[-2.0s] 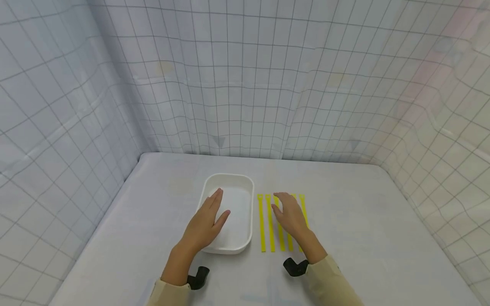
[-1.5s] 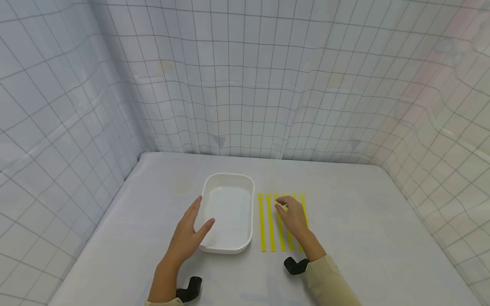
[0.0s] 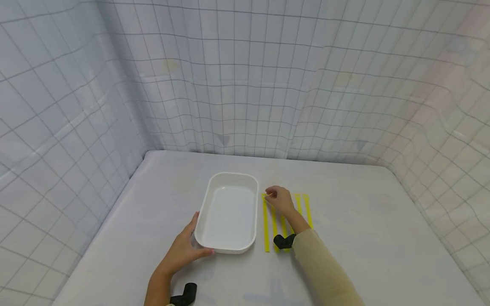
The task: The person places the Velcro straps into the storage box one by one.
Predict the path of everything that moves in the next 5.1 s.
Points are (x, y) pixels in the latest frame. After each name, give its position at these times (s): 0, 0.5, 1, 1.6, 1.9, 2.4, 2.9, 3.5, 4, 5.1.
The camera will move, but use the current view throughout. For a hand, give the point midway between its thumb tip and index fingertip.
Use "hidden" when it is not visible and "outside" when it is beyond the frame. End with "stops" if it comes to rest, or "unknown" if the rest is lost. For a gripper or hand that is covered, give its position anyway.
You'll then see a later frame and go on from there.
right hand: (258, 194) (257, 195) (257, 197) (258, 197) (258, 195) (259, 195) (261, 196) (262, 195) (264, 193) (269, 197)

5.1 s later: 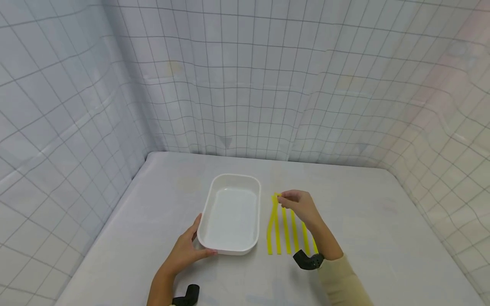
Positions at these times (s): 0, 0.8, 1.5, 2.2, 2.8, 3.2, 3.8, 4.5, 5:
yellow Velcro strap: (270, 224) (272, 225) (266, 214) (247, 203) (231, 211) (221, 214) (216, 213) stops
right hand: (271, 198) (274, 202) (269, 188) (250, 178) (234, 186) (224, 188) (221, 189) (220, 189) (217, 190)

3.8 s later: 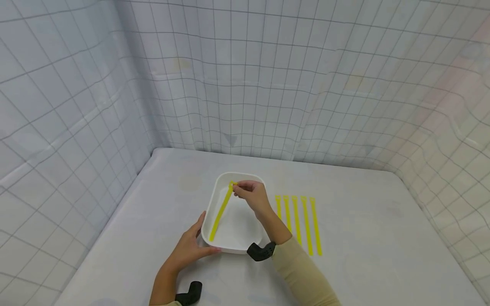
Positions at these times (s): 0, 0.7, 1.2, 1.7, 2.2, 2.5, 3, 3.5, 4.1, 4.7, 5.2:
right hand: (226, 187) (225, 187) (222, 188) (221, 186) (220, 188) (219, 190) (217, 192) (218, 193) (220, 193) (220, 186) (233, 183)

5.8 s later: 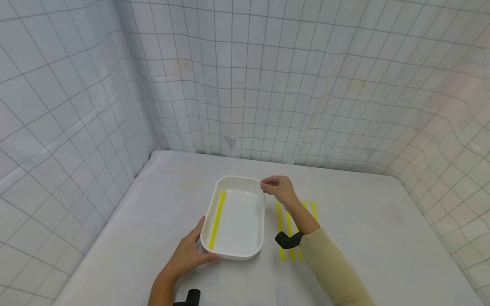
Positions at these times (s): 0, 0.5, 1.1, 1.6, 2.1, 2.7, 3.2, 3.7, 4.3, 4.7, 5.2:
right hand: (253, 184) (267, 182) (271, 190) (272, 195) (273, 199) (270, 201) (270, 202) (271, 203) (273, 202) (275, 201) (277, 200)

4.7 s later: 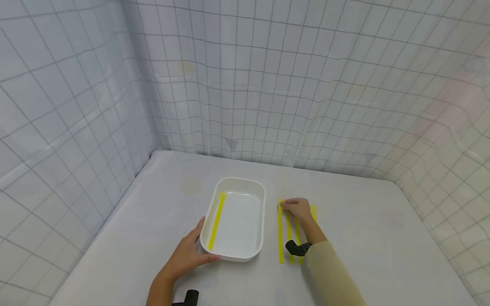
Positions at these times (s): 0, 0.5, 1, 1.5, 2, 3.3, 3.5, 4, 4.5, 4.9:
yellow Velcro strap: (280, 231) (280, 230) (280, 230) (282, 229) (284, 231) (288, 234) (288, 234) (290, 236) (295, 236) (296, 222)
right hand: (275, 203) (277, 202) (280, 202) (282, 201) (286, 203) (293, 210) (294, 211) (296, 214) (300, 216) (303, 202)

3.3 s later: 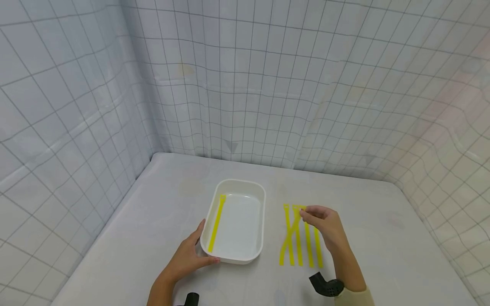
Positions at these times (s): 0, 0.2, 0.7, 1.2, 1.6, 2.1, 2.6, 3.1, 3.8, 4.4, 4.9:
yellow Velcro strap: (289, 235) (289, 236) (291, 237) (295, 238) (297, 224) (269, 211) (245, 217) (232, 225) (225, 224) stops
right hand: (293, 211) (294, 213) (296, 216) (300, 218) (303, 203) (276, 188) (250, 194) (235, 201) (228, 199) stops

